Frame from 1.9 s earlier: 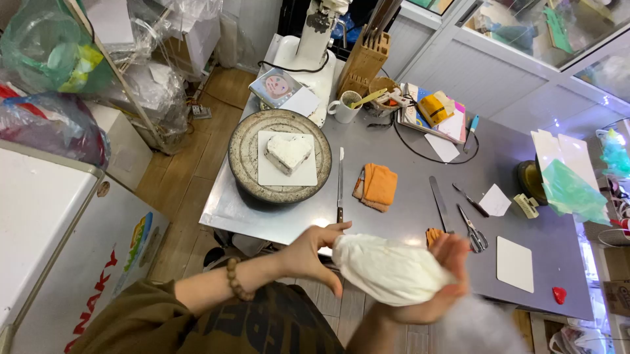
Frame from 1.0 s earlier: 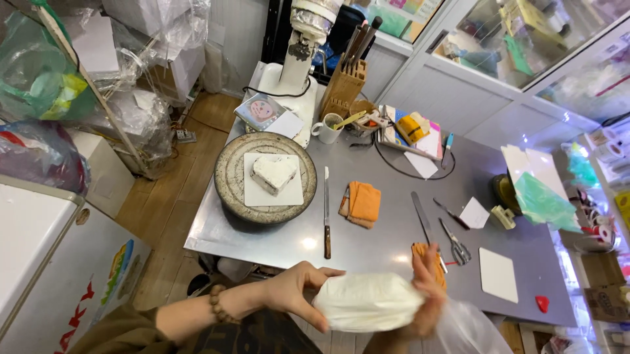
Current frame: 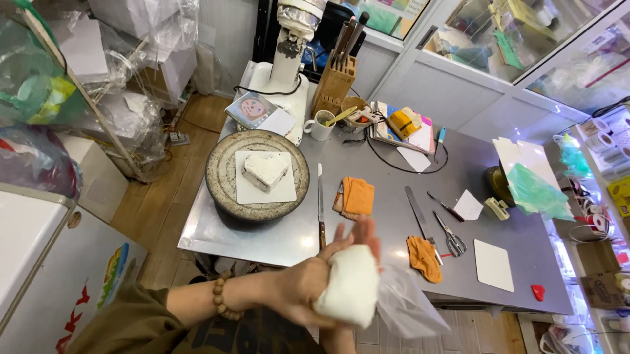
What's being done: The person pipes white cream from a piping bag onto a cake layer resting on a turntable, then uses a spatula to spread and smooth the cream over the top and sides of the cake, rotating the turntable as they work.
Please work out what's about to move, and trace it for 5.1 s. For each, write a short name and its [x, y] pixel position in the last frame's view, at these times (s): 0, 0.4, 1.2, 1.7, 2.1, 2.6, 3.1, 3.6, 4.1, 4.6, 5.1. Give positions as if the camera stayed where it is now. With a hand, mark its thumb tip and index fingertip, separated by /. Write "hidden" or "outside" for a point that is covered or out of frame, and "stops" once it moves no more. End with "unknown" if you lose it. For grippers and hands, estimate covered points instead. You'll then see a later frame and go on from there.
piping bag of white cream: [351, 285] [343, 274] [352, 262] [338, 263] [329, 256] [283, 250] [205, 234] [250, 220] [292, 244] [315, 256] [352, 281]
left hand: [341, 331]/[359, 309] [321, 304]/[344, 286] [329, 287]/[338, 253] [325, 286]/[331, 242] [315, 275]/[319, 234] [262, 270]/[271, 228] [168, 251]/[198, 228] [182, 198]/[187, 188] [233, 222]/[229, 222] [256, 255]/[247, 250] [262, 245]/[267, 221]
right hand: [373, 272]/[375, 229] [382, 263]/[361, 246] [385, 241]/[379, 229] [374, 245]/[362, 249] [361, 237]/[346, 249] [327, 234]/[311, 246] [227, 229]/[214, 202] [317, 224]/[290, 230] [354, 244]/[327, 242] [369, 270]/[351, 257] [420, 294]/[378, 298]

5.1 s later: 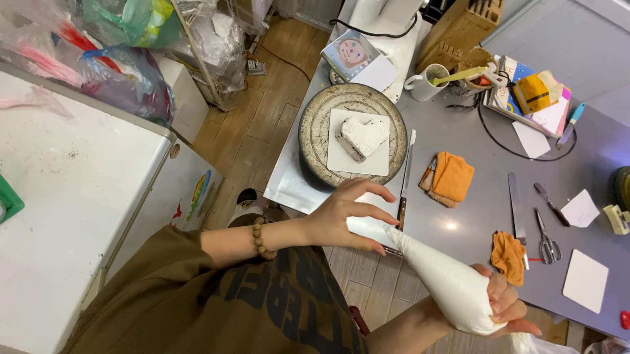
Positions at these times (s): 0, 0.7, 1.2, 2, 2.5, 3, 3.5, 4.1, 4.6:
piping bag of white cream: [455, 290] [415, 269] [399, 212] [464, 167] [489, 175] [507, 188] [522, 186] [459, 219] [393, 230]
metal scissors: [546, 240] [546, 240] [546, 240] [524, 226] [546, 226] [584, 236] [567, 235] [478, 240] [460, 214]
left hand: [381, 251]/[391, 226] [373, 268]/[401, 225] [400, 240]/[422, 215] [462, 156]/[463, 147] [478, 166]/[487, 153] [500, 182]/[506, 164] [516, 182]/[522, 163] [457, 236]/[452, 198] [353, 218]/[360, 204]
right hand: [541, 329]/[490, 322] [439, 258]/[419, 250] [462, 245]/[474, 234] [520, 248]/[537, 227] [549, 223]/[512, 223] [574, 253]/[531, 224] [535, 239]/[518, 227] [443, 243]/[458, 213] [425, 232]/[416, 221]

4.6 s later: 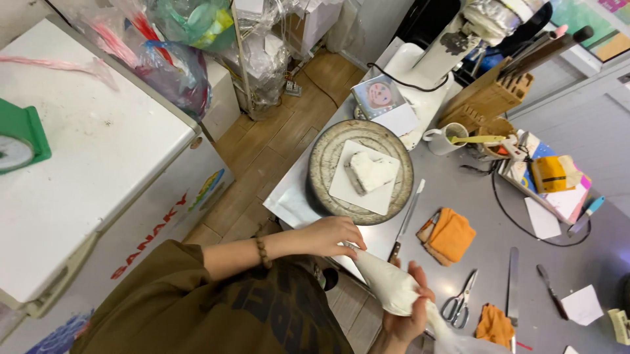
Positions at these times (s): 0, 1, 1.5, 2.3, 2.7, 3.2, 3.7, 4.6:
piping bag of white cream: [392, 285] [392, 263] [389, 244] [388, 240] [389, 241] [394, 243] [404, 246] [400, 233]
left hand: [354, 261]/[364, 249] [374, 241]/[379, 248] [339, 232]/[340, 242] [336, 222]/[339, 230] [336, 222]/[339, 228] [337, 223]/[340, 231] [334, 219]/[336, 221] [327, 211]/[328, 217]
right hand: [424, 296]/[417, 282] [403, 273]/[415, 260] [417, 251]/[397, 250] [417, 246]/[396, 250] [421, 249]/[398, 252] [426, 252]/[403, 254] [448, 271]/[419, 261] [448, 240]/[424, 243]

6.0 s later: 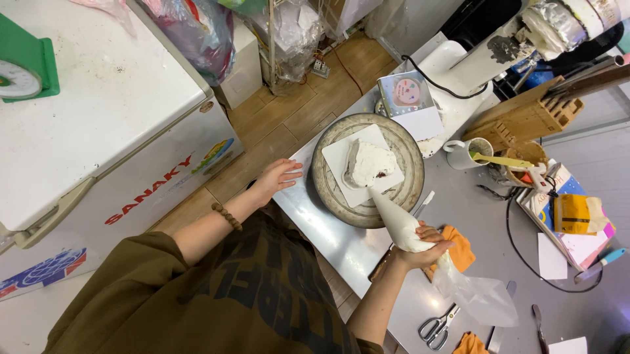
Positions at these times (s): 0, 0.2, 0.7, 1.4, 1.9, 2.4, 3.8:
piping bag of white cream: [404, 226] [401, 223] [402, 227] [413, 233] [419, 231] [458, 275] [412, 281]
heart-shaped cake on white board: [368, 163] [368, 161] [370, 165] [376, 166] [380, 169] [376, 176] [375, 169]
left hand: [291, 161]/[296, 163] [295, 163]/[300, 167] [308, 169]/[307, 172] [295, 155]/[305, 153] [294, 157]/[305, 156] [309, 154]/[310, 157] [354, 179]/[358, 148]
right hand: [453, 247]/[429, 244] [452, 242]/[425, 239] [451, 250]/[426, 247] [463, 258]/[436, 254] [471, 255]/[444, 253] [501, 310]/[481, 286] [451, 299]/[442, 290]

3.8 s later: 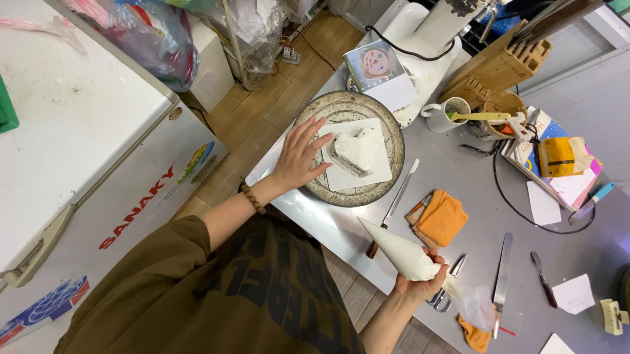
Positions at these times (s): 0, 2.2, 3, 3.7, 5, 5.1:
piping bag of white cream: [408, 257] outside [414, 203] [416, 207] [412, 188] [412, 189]
crumpled orange cloth: [474, 333] [453, 275] [431, 259] stops
round metal turntable: [348, 148] [352, 144] [358, 141] [362, 144] stops
heart-shaped cake on white board: [355, 151] [362, 143] [367, 142] [368, 146] [363, 136] [363, 135]
left hand: [332, 165]/[329, 133] [430, 269]/[436, 262] [308, 170]/[301, 162] [295, 149]/[301, 148] [292, 134]/[306, 149] [294, 134]/[307, 150]
right hand: [448, 267]/[438, 260] outside [472, 217]/[445, 214] [471, 228]/[443, 222] [469, 209]/[441, 204] [469, 211]/[441, 206]

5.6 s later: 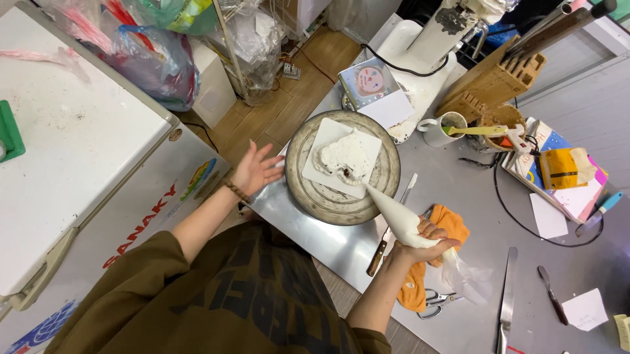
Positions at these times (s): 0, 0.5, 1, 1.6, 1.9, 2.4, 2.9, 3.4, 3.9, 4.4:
piping bag of white cream: [404, 222] [407, 220] [416, 236] [417, 244] [395, 224] [402, 222] [408, 226] [394, 210] [403, 216] [405, 214]
heart-shaped cake on white board: [345, 157] [354, 157] [356, 165] [349, 168] [350, 169] [348, 169] [343, 167] [343, 165] [343, 155] [350, 158]
left hand: [250, 141]/[270, 146] [247, 143]/[271, 148] [265, 155]/[288, 168] [284, 175]/[302, 187] [281, 181]/[302, 194] [276, 173]/[294, 183] [250, 151]/[270, 151] [245, 157]/[266, 157] [257, 160]/[280, 164] [238, 147]/[265, 143]
right hand: [461, 247]/[431, 241] [465, 242]/[435, 238] [471, 260]/[444, 253] [464, 259]/[450, 254] [452, 242]/[423, 239] [458, 241]/[429, 239] [465, 243]/[436, 243] [451, 227]/[423, 228] [459, 236]/[429, 233] [463, 237]/[434, 234]

